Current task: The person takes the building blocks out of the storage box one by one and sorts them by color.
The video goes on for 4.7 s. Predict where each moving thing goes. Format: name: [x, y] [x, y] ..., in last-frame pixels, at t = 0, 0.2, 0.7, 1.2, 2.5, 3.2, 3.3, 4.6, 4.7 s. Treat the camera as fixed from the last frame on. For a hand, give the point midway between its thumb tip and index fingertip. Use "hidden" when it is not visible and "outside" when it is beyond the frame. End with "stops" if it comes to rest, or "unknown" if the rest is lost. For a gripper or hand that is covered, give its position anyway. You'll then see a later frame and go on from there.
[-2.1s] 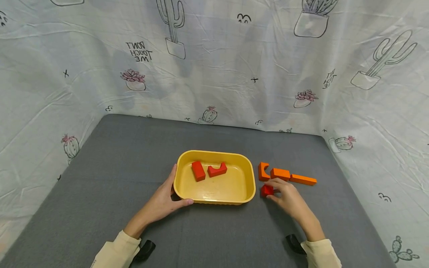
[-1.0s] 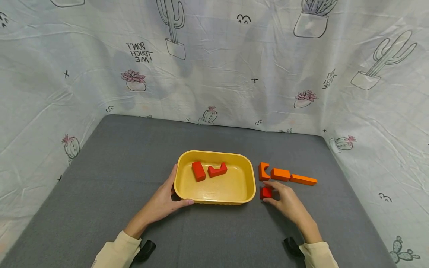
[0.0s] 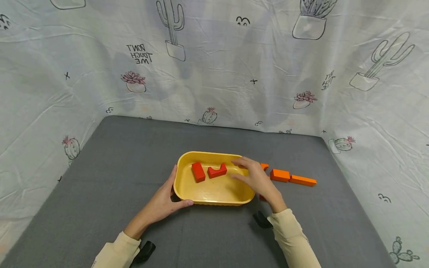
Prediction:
red arch block: [217, 172] [217, 172] [217, 172] [216, 174] [255, 172] [281, 189] [282, 190] [283, 196] [283, 196]
right hand: [229, 171] [223, 169] [220, 172] [217, 174] [257, 174] [285, 191] [285, 192] [286, 196] [286, 196]

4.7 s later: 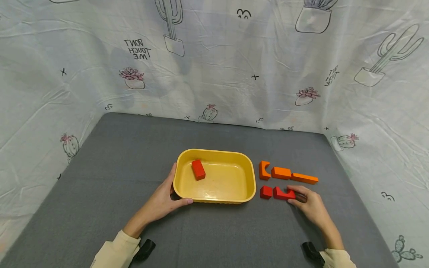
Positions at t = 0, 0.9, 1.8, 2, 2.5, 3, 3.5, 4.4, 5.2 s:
red rectangular block: [198, 170] [198, 170] [198, 170] [198, 170] [198, 170] [198, 169] [198, 170] [206, 173] [236, 170]
right hand: [287, 195] [285, 189] [244, 171] [229, 172] [203, 171] [194, 175] [197, 174] [206, 176] [237, 172]

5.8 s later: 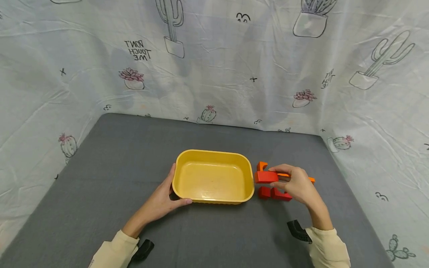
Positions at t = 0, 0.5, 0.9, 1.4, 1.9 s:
red rectangular block: [267, 177] [293, 188] [303, 195] [304, 199] [302, 198]
right hand: [269, 179] [295, 188] [306, 197] [306, 202] [304, 201]

